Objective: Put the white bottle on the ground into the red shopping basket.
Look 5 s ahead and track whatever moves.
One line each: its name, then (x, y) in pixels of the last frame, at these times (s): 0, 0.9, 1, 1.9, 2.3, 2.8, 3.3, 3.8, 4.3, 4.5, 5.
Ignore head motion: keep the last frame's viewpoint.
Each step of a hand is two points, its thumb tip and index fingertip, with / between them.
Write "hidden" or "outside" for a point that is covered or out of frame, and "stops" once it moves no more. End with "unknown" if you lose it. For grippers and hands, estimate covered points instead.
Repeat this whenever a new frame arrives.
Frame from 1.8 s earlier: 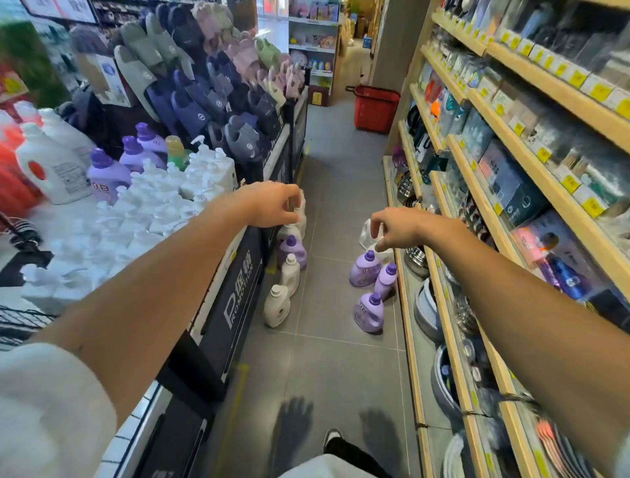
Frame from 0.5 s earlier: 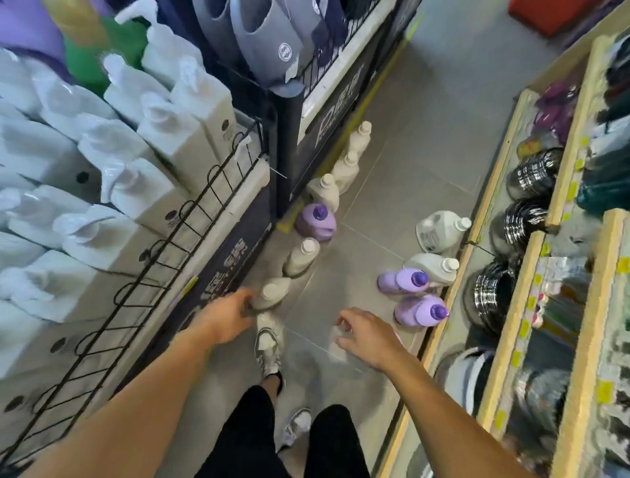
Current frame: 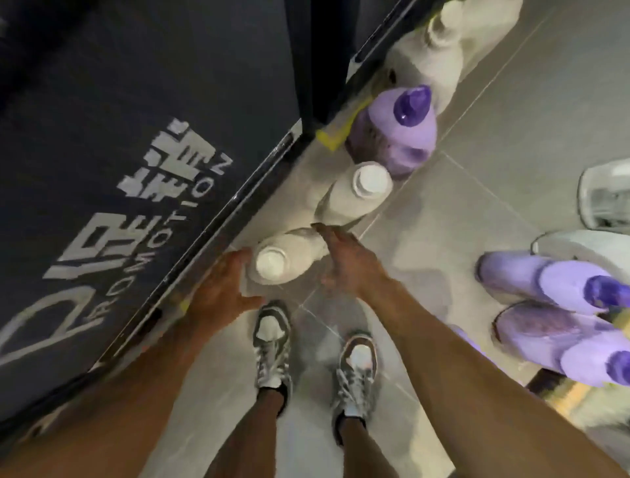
white detergent bottle with round logo: (285, 256) (339, 335) hidden hidden hidden hidden hidden outside outside outside outside
left hand: (266, 305)/(245, 253) outside/(206, 334) unknown

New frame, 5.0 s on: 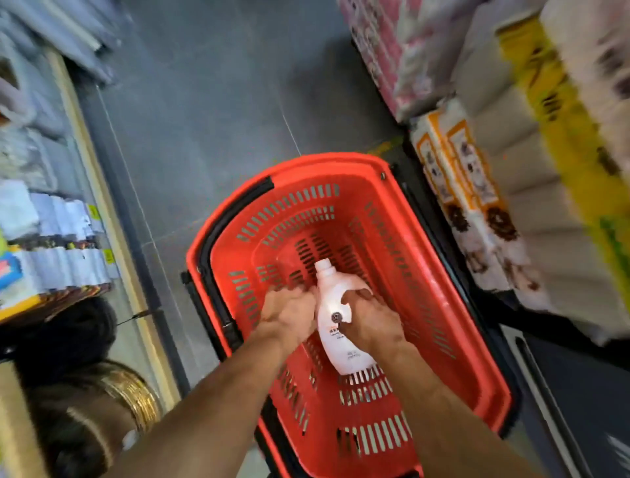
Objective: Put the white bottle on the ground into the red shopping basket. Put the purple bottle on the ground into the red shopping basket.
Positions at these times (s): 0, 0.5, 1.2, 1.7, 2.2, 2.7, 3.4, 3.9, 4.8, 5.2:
white detergent bottle with round logo: (341, 317) (364, 345) stops
left hand: (313, 314)/(310, 294) (342, 409)/(344, 285) unknown
right hand: (337, 321)/(345, 299) outside/(620, 397) unknown

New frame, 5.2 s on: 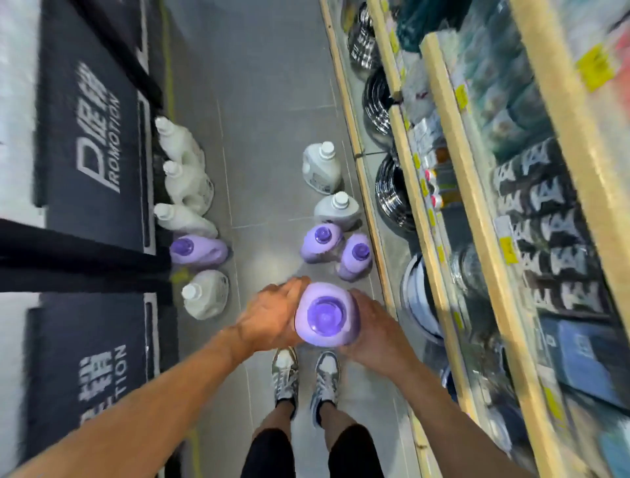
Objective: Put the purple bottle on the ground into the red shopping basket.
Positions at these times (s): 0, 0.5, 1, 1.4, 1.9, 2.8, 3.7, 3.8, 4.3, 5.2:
purple detergent bottle: (327, 315) (244, 321) (9, 417) outside hidden hidden outside outside outside outside
left hand: (316, 335)/(309, 285) outside/(82, 330) unknown
right hand: (335, 347)/(342, 303) outside/(191, 342) unknown

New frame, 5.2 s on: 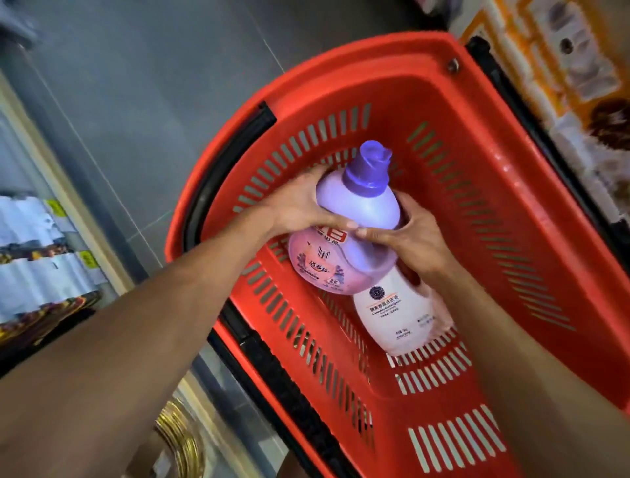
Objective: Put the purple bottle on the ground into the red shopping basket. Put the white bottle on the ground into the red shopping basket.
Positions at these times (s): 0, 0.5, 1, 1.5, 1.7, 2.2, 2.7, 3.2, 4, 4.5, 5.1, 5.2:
purple detergent bottle: (348, 225) (361, 241) stops
left hand: (360, 222)/(339, 178) (339, 245)/(343, 198) unknown
right hand: (353, 236)/(374, 199) (385, 251)/(406, 211) unknown

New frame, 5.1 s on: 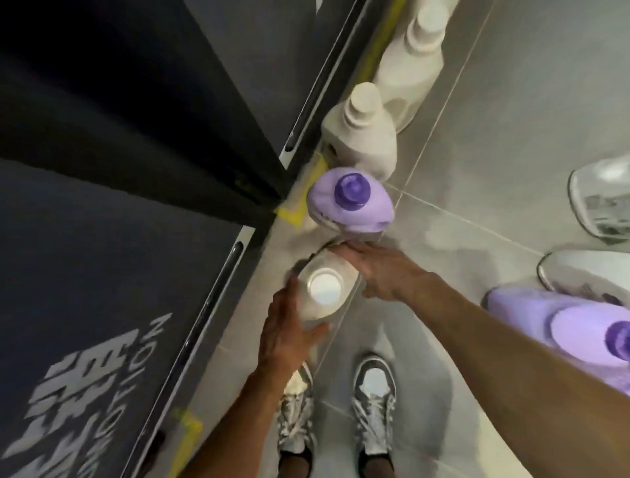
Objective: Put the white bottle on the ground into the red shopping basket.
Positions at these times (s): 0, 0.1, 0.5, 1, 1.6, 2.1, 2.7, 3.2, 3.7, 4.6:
white detergent bottle with text label: (327, 284) (324, 285) (326, 291) (393, 394) hidden hidden hidden hidden hidden hidden
left hand: (338, 327)/(298, 276) (343, 315)/(302, 268) (336, 323)/(307, 267) unknown
right hand: (360, 292)/(334, 245) (354, 293)/(326, 248) (347, 302)/(330, 259) outside/(480, 304) unknown

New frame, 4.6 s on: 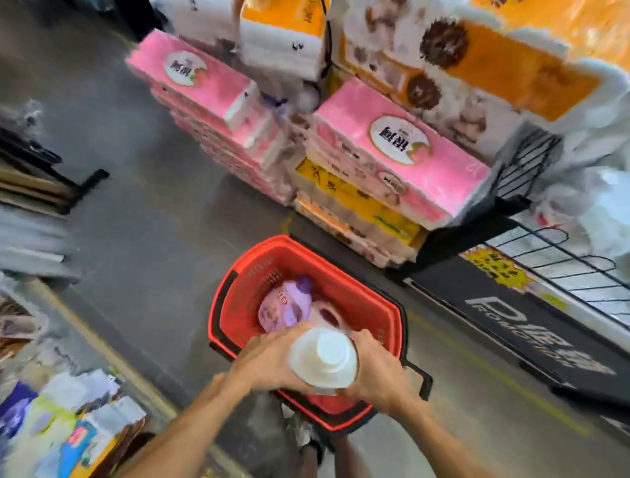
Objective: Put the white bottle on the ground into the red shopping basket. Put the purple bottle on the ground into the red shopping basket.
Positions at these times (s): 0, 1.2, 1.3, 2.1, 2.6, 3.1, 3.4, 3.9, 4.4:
white detergent bottle with text label: (323, 360) (335, 340) (335, 340) hidden hidden hidden hidden hidden hidden
left hand: (320, 387)/(317, 332) (322, 327)/(325, 305) (328, 334)/(334, 311) outside outside unknown
right hand: (329, 384)/(343, 338) (374, 346)/(383, 330) (393, 342)/(404, 325) outside unknown

